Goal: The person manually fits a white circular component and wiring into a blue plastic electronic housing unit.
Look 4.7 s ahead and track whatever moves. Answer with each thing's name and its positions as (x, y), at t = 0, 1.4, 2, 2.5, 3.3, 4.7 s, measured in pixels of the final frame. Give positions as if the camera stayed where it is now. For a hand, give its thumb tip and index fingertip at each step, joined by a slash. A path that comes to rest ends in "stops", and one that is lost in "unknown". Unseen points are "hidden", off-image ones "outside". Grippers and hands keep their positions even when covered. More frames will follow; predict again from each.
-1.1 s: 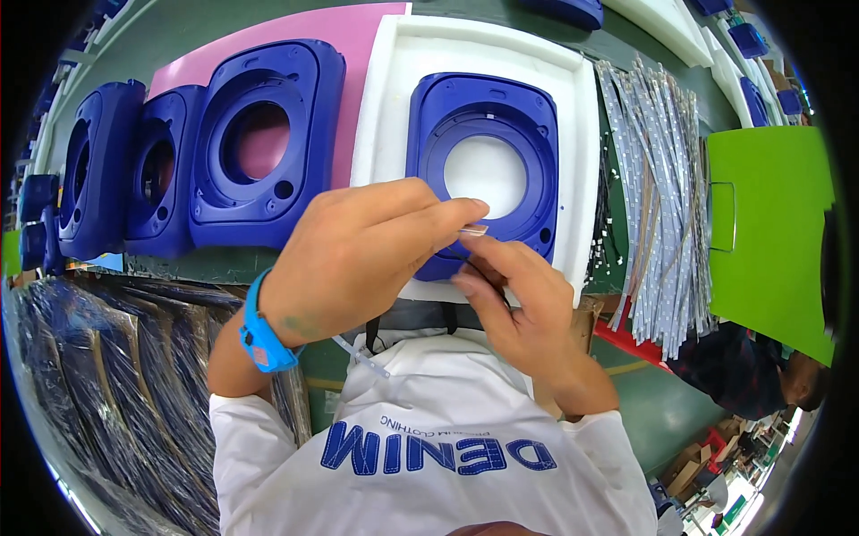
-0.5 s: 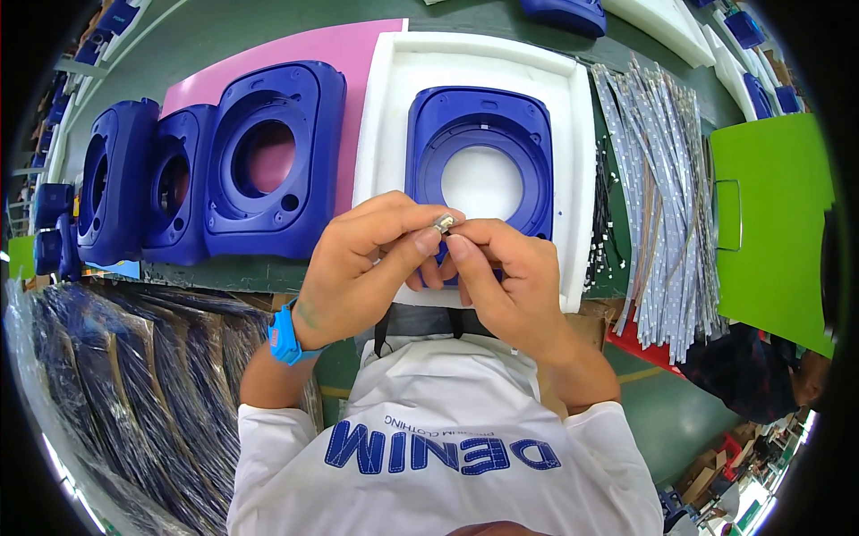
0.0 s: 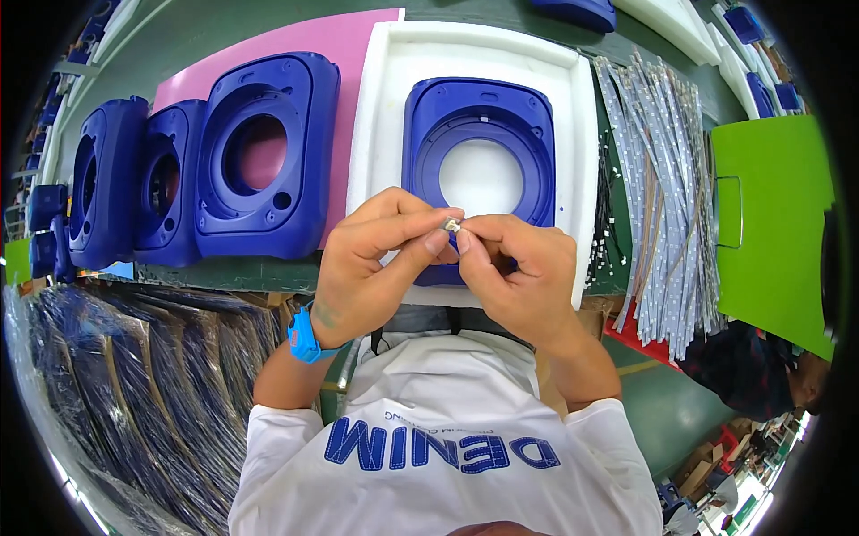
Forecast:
white LED strip: (448, 226) (473, 233) (471, 232) (409, 175) (458, 118) (487, 242)
black wire with connectors: (459, 230) (497, 179) (494, 179) (439, 131) (495, 58) (495, 58)
left hand: (439, 241)/(458, 211) (460, 240)/(473, 226) (460, 237)/(470, 224) (396, 190)/(401, 169) (446, 132)/(455, 126) (466, 113)/(470, 110)
right hand: (462, 238)/(462, 235) (504, 128)/(499, 119) (496, 129)/(495, 122) (511, 87)/(514, 66) (486, 211)/(468, 182) (617, 226)/(619, 194)

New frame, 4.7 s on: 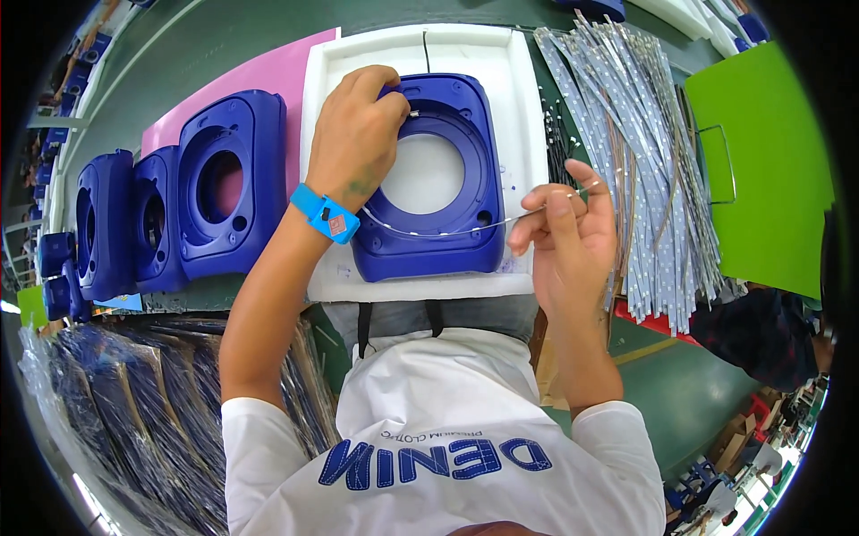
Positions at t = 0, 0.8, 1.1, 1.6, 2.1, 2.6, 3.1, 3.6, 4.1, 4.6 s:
blue plastic housing: (425, 176) (425, 176) (425, 176) (425, 176) (425, 176) (425, 176) (425, 176) (431, 176) outside outside
blue plastic housing: (230, 185) (230, 185) (230, 185) (230, 185) (230, 185) (230, 185) (230, 185) (230, 185) (233, 186) (208, 145)
white LED strip: (436, 234) (421, 236) (427, 237) (435, 241) (433, 239) (435, 238) (427, 237) (410, 234) hidden hidden
left hand: (398, 114)/(400, 110) (409, 108)/(406, 80) (408, 110)/(395, 85) (409, 213)/(402, 197) (425, 121)/(436, 112) (434, 141)/(437, 128) (402, 234)/(383, 221) (332, 259)/(321, 231) (246, 272)/(234, 212) (239, 250)/(226, 176)
right hand: (564, 194)/(567, 161) (503, 155)/(521, 114) (485, 153)/(493, 111) (485, 163)/(474, 126) (485, 168)/(481, 141) (484, 164)/(486, 149) (424, 106)/(450, 83) (444, 307)/(424, 238) (412, 29)/outside outside

